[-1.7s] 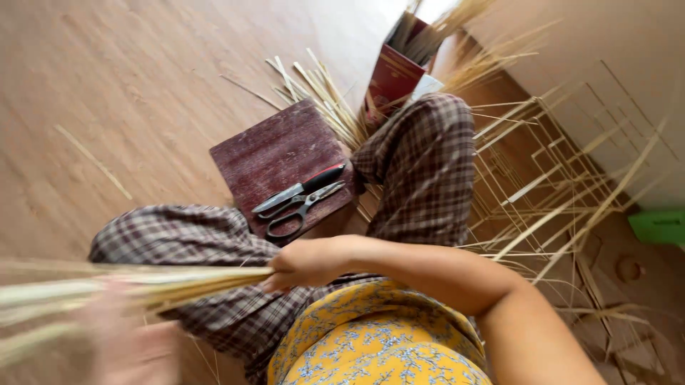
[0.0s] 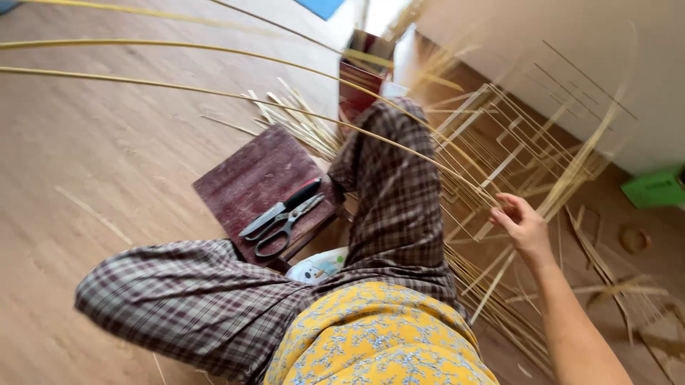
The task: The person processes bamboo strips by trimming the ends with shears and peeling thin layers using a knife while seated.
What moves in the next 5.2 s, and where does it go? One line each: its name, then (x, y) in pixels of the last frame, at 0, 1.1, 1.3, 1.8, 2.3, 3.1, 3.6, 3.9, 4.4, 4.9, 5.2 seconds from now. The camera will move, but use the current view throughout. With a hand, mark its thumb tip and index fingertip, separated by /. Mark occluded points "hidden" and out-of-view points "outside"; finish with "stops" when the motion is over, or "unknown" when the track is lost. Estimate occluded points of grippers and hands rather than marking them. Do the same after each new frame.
long bundle of bamboo strips: hidden outside (102, 311) (243, 272) (244, 283) (253, 257) (247, 254) (244, 254) (246, 256) (248, 259) (253, 258)
gray-handled scissors: (285, 226) (285, 226) (285, 226) (285, 226) (285, 226) (285, 226) (295, 222) (299, 227) (302, 230) (321, 238) (317, 257)
knife with black and red handle: (283, 207) (283, 207) (283, 207) (283, 207) (283, 207) (283, 207) (283, 207) (277, 218) (224, 215) stops
right hand: (494, 212)/(495, 199) (444, 148)/(436, 144) (293, 221)/(280, 220) (233, 273)/(225, 278) (239, 289)/(242, 291) (296, 233)/(296, 229) (289, 249)/(283, 229) (300, 247)/(293, 234) (309, 255)/(307, 243) (328, 252)/(317, 229) (323, 271)/(314, 255)

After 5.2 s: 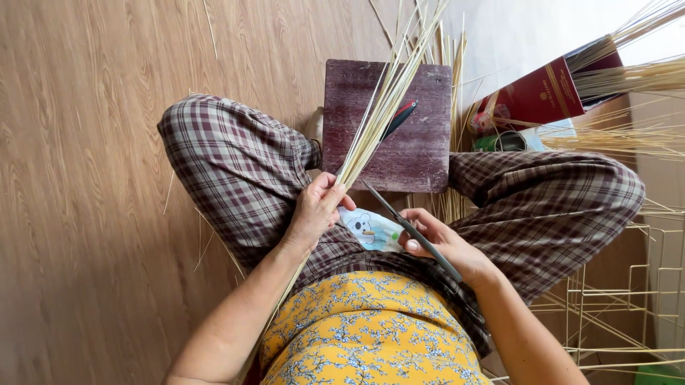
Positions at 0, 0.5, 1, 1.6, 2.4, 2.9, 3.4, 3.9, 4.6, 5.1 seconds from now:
long bundle of bamboo strips: (347, 176) (369, 180) (367, 182) (368, 180) (362, 181) (362, 186) (361, 187) (360, 188) (362, 182) (363, 181)
gray-handled scissors: (412, 230) (406, 213) (406, 208) (408, 206) (409, 201) stops
left hand: (343, 185)/(346, 189) (362, 192)/(362, 192) (363, 189)/(361, 191) (361, 187)/(359, 190) (353, 177)/(355, 182) (357, 182)/(355, 184) (351, 177)/(357, 182) (355, 185)/(355, 183) (362, 185)/(359, 186) (356, 180)/(360, 184)
right hand: (406, 245)/(397, 219) (389, 225)/(388, 210) (387, 216)/(386, 208) (392, 214)/(389, 212) (397, 212)/(393, 214) (392, 214)/(388, 212) (388, 213)/(384, 207) (394, 211)/(389, 207) stops

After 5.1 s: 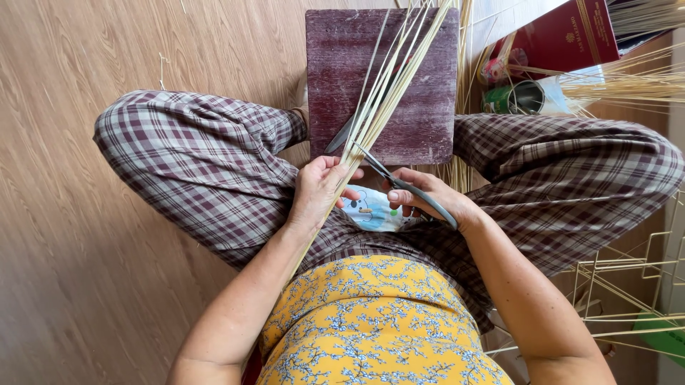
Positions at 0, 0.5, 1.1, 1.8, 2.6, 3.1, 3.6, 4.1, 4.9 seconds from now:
long bundle of bamboo strips: (352, 163) (351, 166) (350, 167) (354, 169) (358, 168) (360, 169) (355, 174) (355, 175) (353, 179)
gray-handled scissors: (402, 184) (402, 187) (401, 187) (399, 188) (394, 188) (393, 190) (390, 193) (389, 192) (383, 193)
left hand: (344, 162)/(349, 166) (342, 166)/(343, 165) (343, 164)/(343, 165) (350, 166)/(345, 168) (356, 165)/(354, 168) (357, 170)/(356, 171) (354, 169)/(355, 172) (353, 170)/(353, 174) (356, 175)/(353, 176)
right hand: (390, 195)/(386, 190) (387, 199)/(388, 197) (388, 200)/(386, 196) (382, 199)/(379, 189) (375, 197)/(381, 192) stops

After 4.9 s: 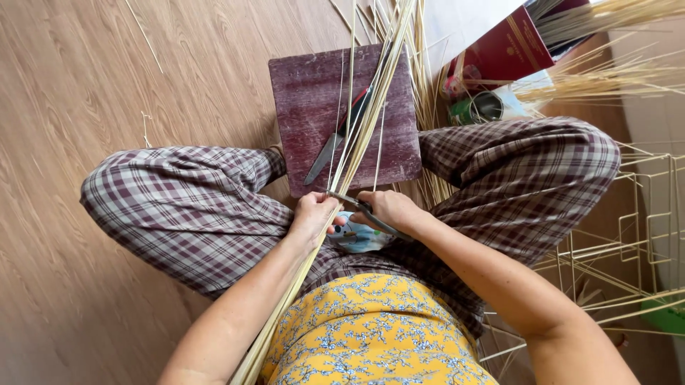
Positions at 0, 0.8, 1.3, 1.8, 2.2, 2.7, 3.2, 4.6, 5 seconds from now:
long bundle of bamboo strips: (335, 203) (333, 208) (336, 204) (334, 210) (331, 216) (328, 219) (314, 244) (253, 241) (292, 184)
gray-handled scissors: (364, 212) (363, 211) (366, 212) (366, 215) (366, 215) (365, 214) (363, 212) (347, 164) (357, 177)
left hand: (337, 199)/(335, 200) (336, 199)/(335, 199) (340, 198)/(338, 198) (340, 201)/(340, 200) (337, 201)/(336, 202) (336, 200)/(334, 203) (338, 201)/(336, 205) (262, 165)/(272, 181) (329, 69)/(345, 79)
right hand: (354, 217)/(365, 209) (358, 216)/(362, 206) (355, 220)/(363, 201) (351, 228)/(355, 210) (356, 223)/(359, 214) (357, 222)/(362, 216) (360, 222)/(363, 216) (368, 195)/(364, 160) (267, 224)/(264, 238)

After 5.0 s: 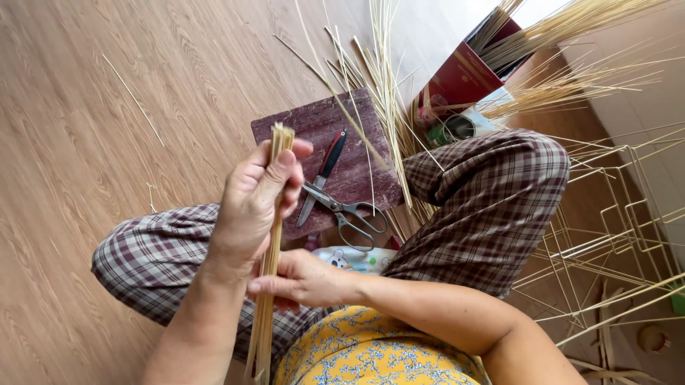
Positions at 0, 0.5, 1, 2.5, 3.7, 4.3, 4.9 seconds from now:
long bundle of bamboo strips: (270, 251) (259, 203) (197, 166) (156, 91) (258, 80) (256, 86) (259, 75)
short bundle of bamboo strips: (385, 102) (385, 102) (380, 77) (359, 57) hidden hidden hidden
left hand: (283, 154)/(302, 154) (277, 236)/(287, 250) (209, 162)/(236, 164) (207, 105)/(236, 83) (284, 134)/(284, 113) (293, 140)/(291, 113) (306, 134)/(306, 120)
right hand: (253, 290)/(254, 301) (351, 83)/(356, 69) (350, 142)/(368, 118) (358, 77)/(339, 76) (294, 141)/(299, 141) (305, 150)/(304, 147) (298, 177)/(287, 143)

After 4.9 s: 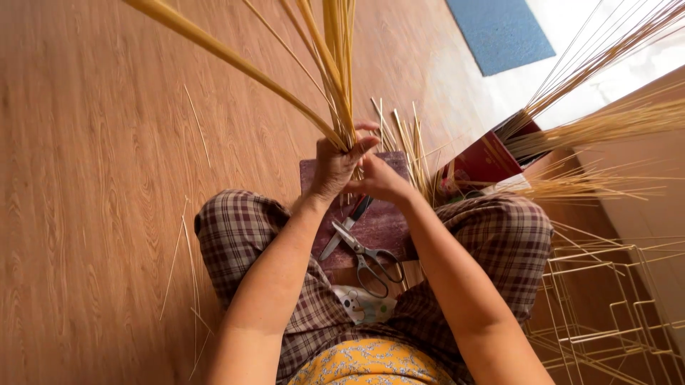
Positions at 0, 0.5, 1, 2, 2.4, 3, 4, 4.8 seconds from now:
long bundle of bamboo strips: (340, 96) (363, 34) (360, 47) (280, 83) (329, 215) (329, 239) (325, 254) (334, 258)
left hand: (374, 144)/(373, 135) (399, 89)/(395, 65) (397, 89)/(394, 90) (291, 73)/(297, 104) (308, 265)/(314, 282) (322, 259)/(326, 272) (321, 273)/(324, 287) (327, 285)/(331, 293)
right hand: (343, 189)/(340, 159) (335, 164)/(335, 165) (333, 176)/(332, 169) (278, 287)/(257, 261) (341, 188)/(317, 168) (327, 224)/(316, 218) (417, 175)/(410, 182) (398, 157)/(395, 158)

